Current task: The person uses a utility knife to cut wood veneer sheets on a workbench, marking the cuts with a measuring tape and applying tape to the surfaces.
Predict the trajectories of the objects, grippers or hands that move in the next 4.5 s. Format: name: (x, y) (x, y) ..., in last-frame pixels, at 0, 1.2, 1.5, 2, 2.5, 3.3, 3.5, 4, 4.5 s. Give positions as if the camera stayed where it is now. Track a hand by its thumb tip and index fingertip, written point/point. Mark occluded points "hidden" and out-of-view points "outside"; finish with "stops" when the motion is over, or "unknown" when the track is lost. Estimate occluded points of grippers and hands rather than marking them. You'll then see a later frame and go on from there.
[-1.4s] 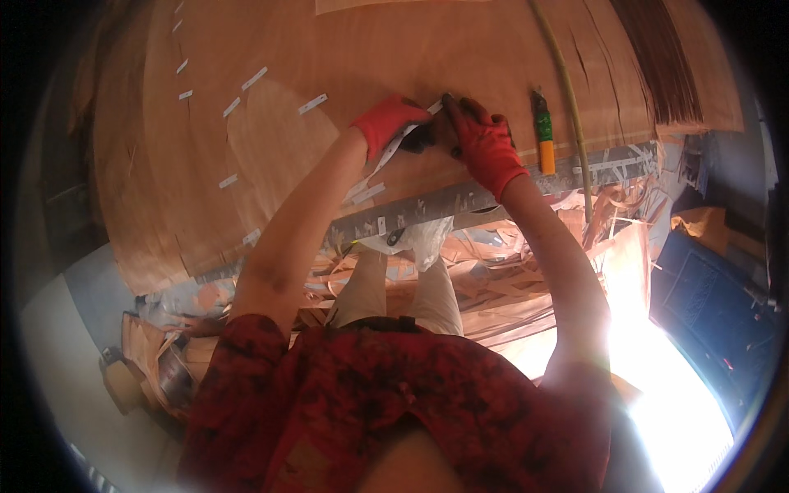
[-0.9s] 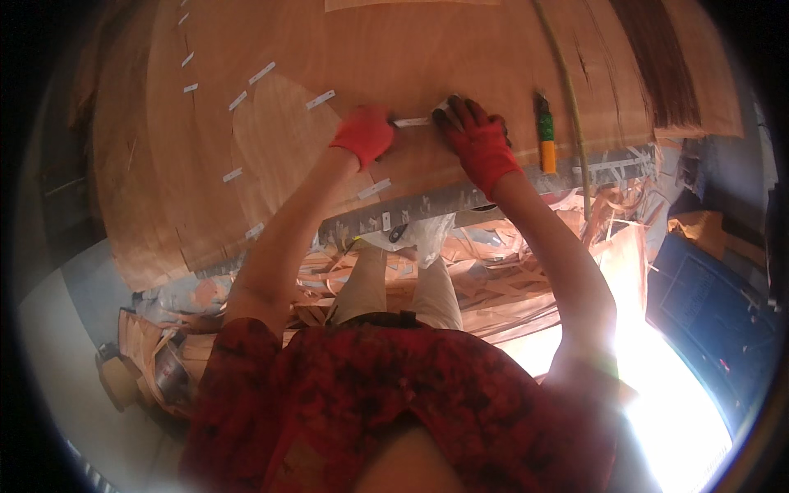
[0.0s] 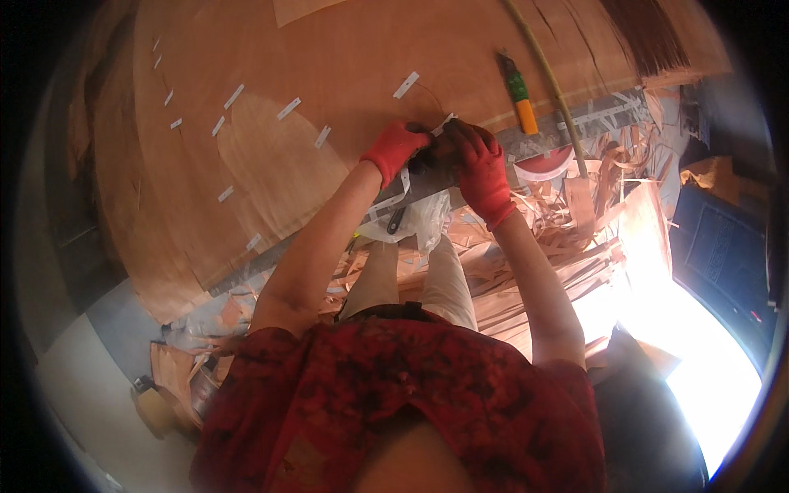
green and yellow utility knife: (518, 92) (513, 84) (503, 96) (653, 185) (690, 124) outside outside outside outside
long white tape strip: (425, 138) (403, 253) (581, 270) (696, 235) (712, 112) (648, 34) (636, 28) (637, 35) (634, 37)
left hand: (432, 139)/(434, 140) (390, 253)/(395, 243) (572, 281)/(574, 274) (692, 242)/(692, 234) (713, 116)/(711, 116) (655, 40)/(650, 39) (645, 37)/(640, 33) stops
right hand: (458, 158)/(450, 128) (518, 109)/(518, 84) (514, 121)/(524, 83) (657, 206)/(648, 191) (697, 136)/(688, 125) outside outside outside (593, 45)/(584, 59)

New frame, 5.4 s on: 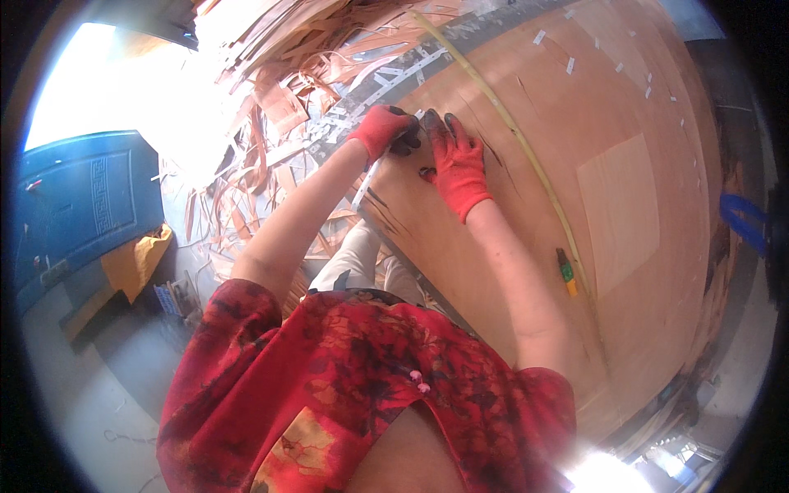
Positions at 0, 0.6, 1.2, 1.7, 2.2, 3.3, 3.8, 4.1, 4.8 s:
long white tape strip: (374, 173) (344, 133) (464, 201) (447, 208) (423, 217) (451, 206) (520, 270) (509, 265) (474, 269)
left hand: (417, 119)/(416, 125) (343, 143)/(343, 147) (459, 211)/(459, 216) (447, 218)/(443, 225) (471, 190)/(467, 194) (500, 172)/(497, 179) (513, 276)/(510, 278) (506, 271)/(501, 275) (464, 272)/(459, 272)
right hand: (424, 173)/(430, 117) (427, 170)/(415, 126) (471, 227)/(501, 191) (469, 221)/(453, 201) (489, 220)/(503, 193) (514, 274)/(543, 253) (512, 297)/(538, 286) (510, 293)/(529, 277) (484, 288)/(495, 266)

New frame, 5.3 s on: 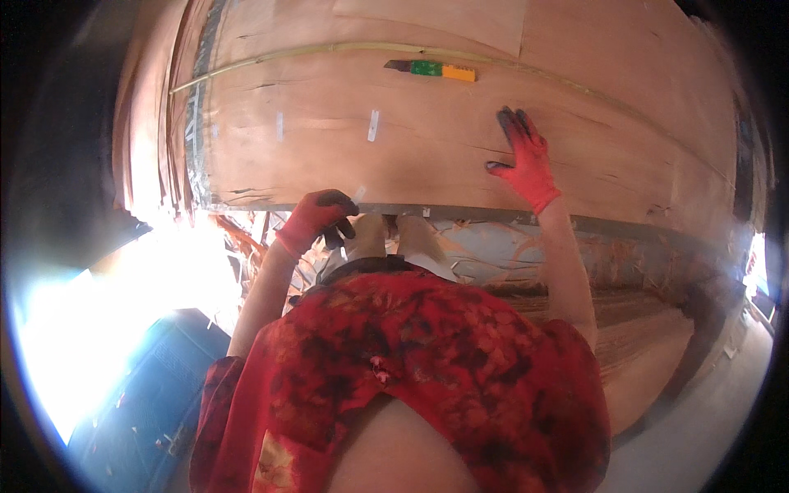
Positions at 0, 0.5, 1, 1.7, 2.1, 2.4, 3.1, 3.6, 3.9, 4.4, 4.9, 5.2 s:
long white tape strip: (357, 197) (439, 188) (491, 200) (488, 201) (486, 201) (484, 202) (480, 184) (462, 228) (563, 214) (612, 229) (593, 191) (594, 185)
left hand: (351, 205)/(356, 210) (438, 194)/(441, 196) (487, 152)/(489, 154) (487, 146)/(480, 154) (486, 147)/(481, 155) (479, 146)/(475, 156) (485, 161)/(489, 166) (480, 204)/(481, 203) (559, 223)/(560, 217) (607, 233)/(605, 227) (590, 202)/(586, 201) (590, 195)/(587, 196)
right hand: (489, 164)/(497, 115) (509, 165)/(512, 126) (500, 166)/(506, 121) (524, 169)/(536, 134) (512, 166)/(507, 139) (516, 161)/(515, 130) (505, 174)/(493, 153) (516, 183)/(509, 156) (613, 206)/(619, 174) (620, 218)/(626, 195) (600, 170)/(607, 150) (601, 163)/(609, 144)

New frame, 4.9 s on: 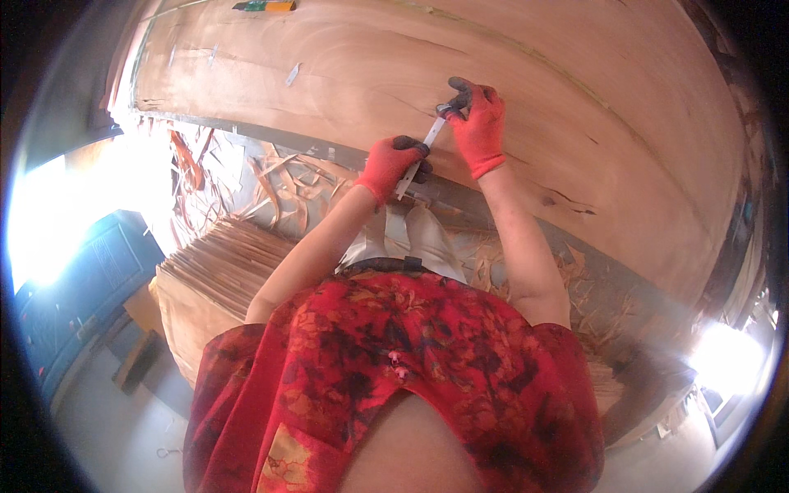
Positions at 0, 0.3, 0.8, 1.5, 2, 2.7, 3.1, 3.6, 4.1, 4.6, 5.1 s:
long white tape strip: (430, 137) (442, 134) (430, 149) (503, 156) (487, 159) (404, 62) (419, 40) (389, 49) (332, 43) (349, 38) hidden
left hand: (425, 150)/(426, 151) (433, 146)/(434, 149) (425, 156)/(426, 155) (501, 163)/(499, 167) (476, 162)/(471, 165) (404, 74)/(405, 77) (417, 48)/(417, 54) (374, 56)/(367, 56) (326, 49)/(331, 54) (327, 23)/(333, 41) unknown
right hand: (446, 111)/(454, 83) (461, 109)/(474, 84) (446, 164)/(442, 130) (531, 192)/(545, 171) (503, 184)/(501, 160) (443, 65)/(440, 29) (442, 62)/(433, 22) (434, 68)/(415, 49) (379, 42)/outside (381, 51)/(359, 32) (299, 18)/(287, 1)

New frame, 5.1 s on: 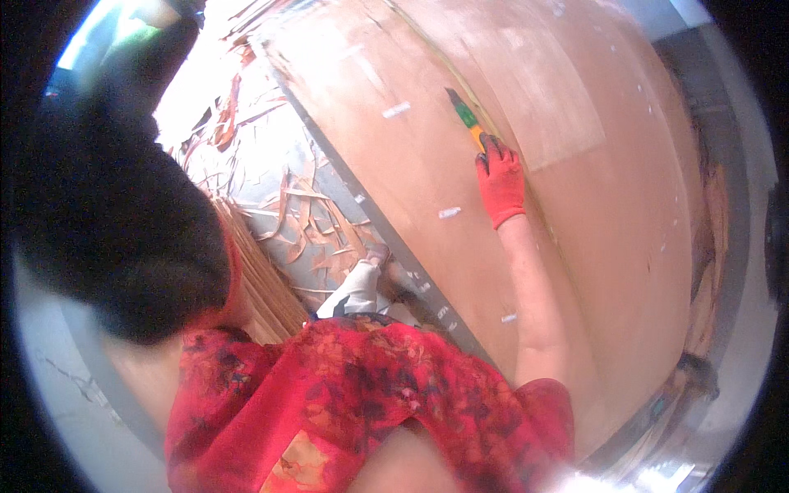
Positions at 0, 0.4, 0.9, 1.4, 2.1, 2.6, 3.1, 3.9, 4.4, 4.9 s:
green and yellow utility knife: (470, 121) (471, 117) (474, 139) (518, 100) (536, 89) (490, 64) (347, 16) (412, 173) (385, 119) (378, 121)
small rectangular veneer sheet: (539, 92) (539, 92) (539, 92) (532, 80) (529, 87) (465, 60) (357, 27) (352, 57) (334, 54) (339, 54)
right hand: (482, 162)/(488, 139) (471, 135)/(478, 107) (465, 139)/(473, 135) (499, 111)/(519, 91) (528, 100)/(539, 105) (485, 72)/(482, 75) (414, 22)/(391, 13) (412, 174)/(421, 171) (378, 122)/(394, 119) (371, 124)/(383, 122)

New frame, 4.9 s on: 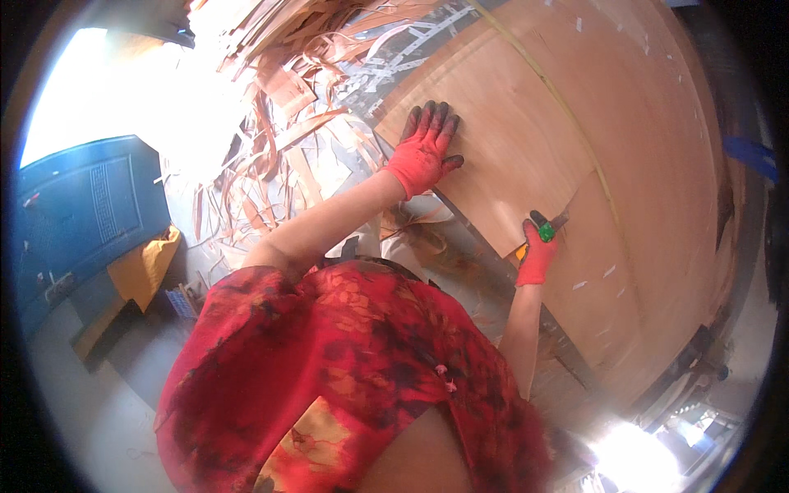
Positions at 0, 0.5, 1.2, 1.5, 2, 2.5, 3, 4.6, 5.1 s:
green and yellow utility knife: (545, 233) (547, 228) (555, 230) (611, 201) (623, 175) (526, 173) (526, 153) (467, 195) (529, 196)
small rectangular veneer sheet: (493, 142) (491, 136) (500, 132) (500, 132) (486, 127) (485, 127) (485, 120) (496, 141) (503, 125)
long thin yellow measuring stick: (598, 170) (598, 170) (598, 170) (606, 187) (617, 162) (622, 177) stops
left hand: (458, 158)/(456, 115) (456, 146)/(457, 106) (451, 142)/(452, 104) (454, 144)/(454, 105) (454, 147)/(453, 108) (454, 146)/(454, 106) (440, 135)/(448, 104) (408, 122)/(413, 109) (404, 122)/(409, 109)
right hand: (528, 222)/(534, 214) (528, 218)/(535, 210) (549, 222)/(558, 216) (605, 200)/(616, 188) (610, 171)/(620, 158) (529, 178)/(533, 151) (516, 159)/(527, 131) (468, 210)/(466, 180) (521, 200)/(536, 186)

